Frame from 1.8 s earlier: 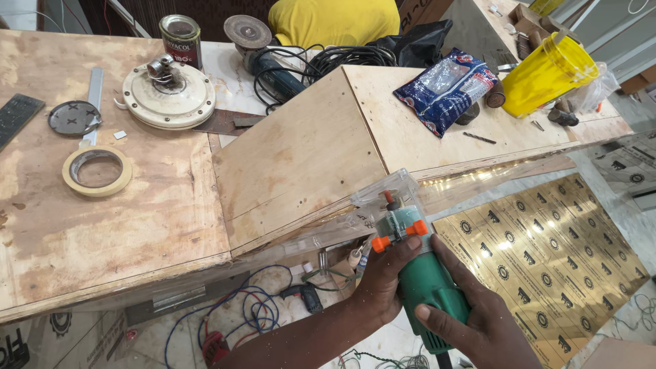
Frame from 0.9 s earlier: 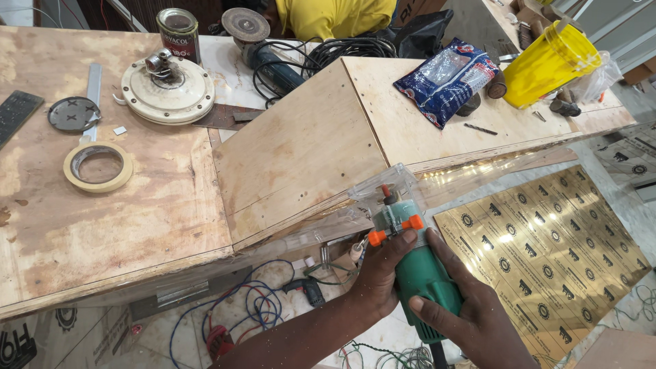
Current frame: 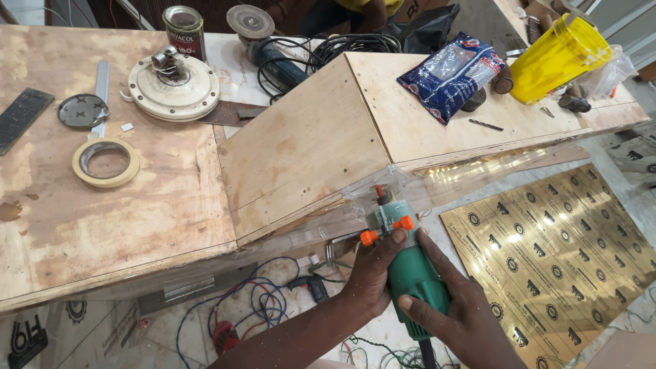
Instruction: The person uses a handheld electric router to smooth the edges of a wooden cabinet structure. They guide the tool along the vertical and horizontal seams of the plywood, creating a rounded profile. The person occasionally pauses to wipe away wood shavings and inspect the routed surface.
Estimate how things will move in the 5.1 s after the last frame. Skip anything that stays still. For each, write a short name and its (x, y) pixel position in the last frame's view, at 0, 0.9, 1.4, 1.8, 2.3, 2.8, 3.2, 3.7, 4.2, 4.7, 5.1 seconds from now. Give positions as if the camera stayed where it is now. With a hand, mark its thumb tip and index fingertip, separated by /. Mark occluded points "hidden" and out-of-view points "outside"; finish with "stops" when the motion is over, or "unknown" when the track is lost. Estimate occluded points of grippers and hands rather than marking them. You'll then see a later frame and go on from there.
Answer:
green handheld electric router: (407, 258) (396, 262) (390, 267) stops
left hand: (397, 235)/(406, 228) (387, 238)/(400, 233) (389, 242)/(393, 238) stops
right hand: (405, 300)/(422, 234) (389, 301)/(411, 235) (386, 306)/(404, 244) (386, 305)/(405, 241) stops

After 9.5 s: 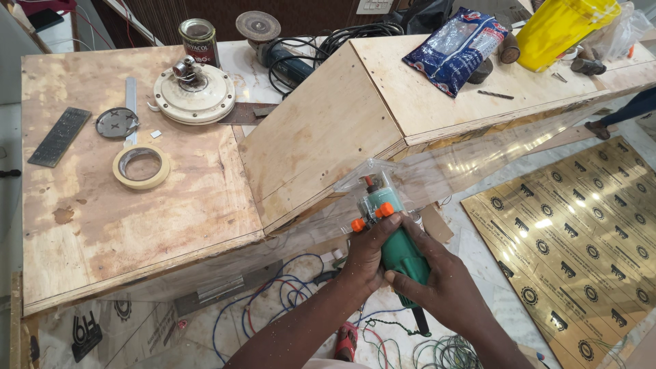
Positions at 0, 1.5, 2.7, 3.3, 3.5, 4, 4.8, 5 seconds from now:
green handheld electric router: (396, 243) (393, 243) (390, 244) (389, 245) (387, 246) (384, 247) stops
left hand: (394, 219)/(399, 215) (391, 219)/(396, 216) (389, 221)/(395, 219) (387, 223)/(393, 220) (386, 224)/(394, 220) (383, 225)/(390, 222) stops
right hand: (390, 278)/(405, 212) (388, 278)/(403, 217) (382, 277)/(401, 218) (382, 280)/(398, 221) (382, 282)/(398, 219) (379, 282)/(397, 221) (376, 283)/(393, 223) (375, 284)/(392, 224)

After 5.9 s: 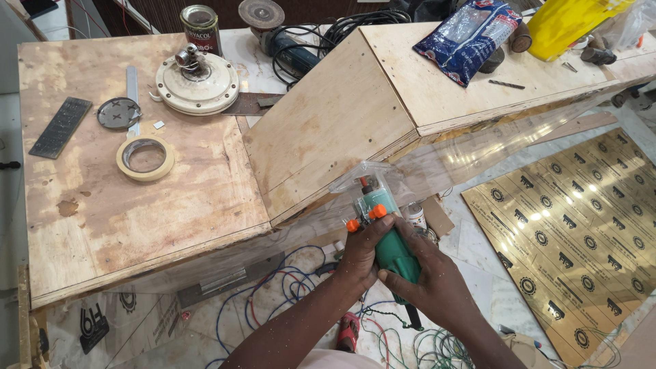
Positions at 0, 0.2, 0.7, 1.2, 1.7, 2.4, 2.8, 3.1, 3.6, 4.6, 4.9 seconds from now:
green handheld electric router: (388, 242) (388, 242) (386, 243) (385, 245) (383, 245) (381, 244) (379, 245) (379, 244) (376, 246) (370, 248) (369, 248)
left hand: (387, 219)/(394, 219) (386, 221)/(393, 219) (384, 222)/(391, 220) (382, 224)/(390, 221) (380, 225)/(386, 220) (378, 225)/(385, 222) (377, 226)/(383, 222) (378, 226)/(381, 221) (377, 224)/(380, 221) (372, 227)/(373, 223) (372, 227)/(372, 222)
right hand: (383, 277)/(399, 218) (381, 277)/(399, 218) (380, 278)/(396, 219) (377, 281)/(393, 218) (376, 280)/(392, 221) (374, 279)/(391, 222) (371, 279)/(388, 222) (372, 279)/(388, 222) (371, 281)/(387, 225) (364, 285)/(383, 227) (363, 285)/(381, 228)

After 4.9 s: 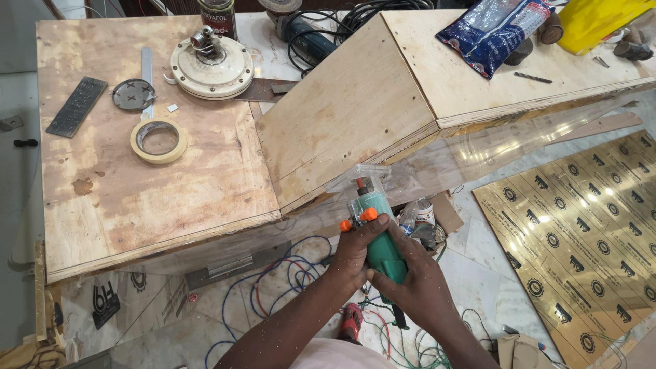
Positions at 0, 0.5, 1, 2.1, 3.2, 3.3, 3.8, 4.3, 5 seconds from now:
green handheld electric router: (379, 241) (376, 243) (373, 244) (370, 245) (367, 246) (366, 245) (362, 240) (364, 240) (357, 248)
left hand: (383, 219)/(383, 215) (380, 221)/(381, 218) (378, 223)/(379, 220) (373, 225)/(377, 222) (370, 226)/(373, 223) (369, 226)/(374, 225) (364, 224)/(367, 221) (365, 224)/(366, 221) (361, 228)/(371, 228)
right hand: (372, 277)/(392, 220) (370, 278)/(390, 221) (366, 279)/(387, 224) (363, 280)/(383, 223) (360, 282)/(379, 226) (360, 282)/(378, 226) (360, 284)/(377, 227) (359, 279)/(380, 224) (352, 283)/(370, 228)

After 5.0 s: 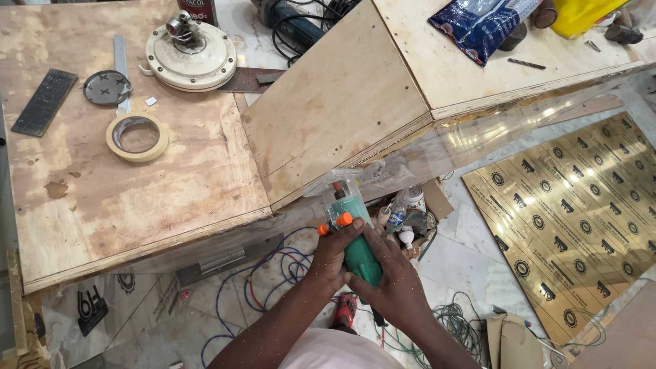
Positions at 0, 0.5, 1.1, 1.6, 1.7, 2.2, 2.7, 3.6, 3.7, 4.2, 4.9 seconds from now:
left hand: (358, 225)/(368, 224) (357, 224)/(364, 222) (356, 225)/(361, 222) (356, 226)/(363, 225) (355, 227)/(364, 225) (354, 228)/(361, 226) (349, 229)/(350, 227) stops

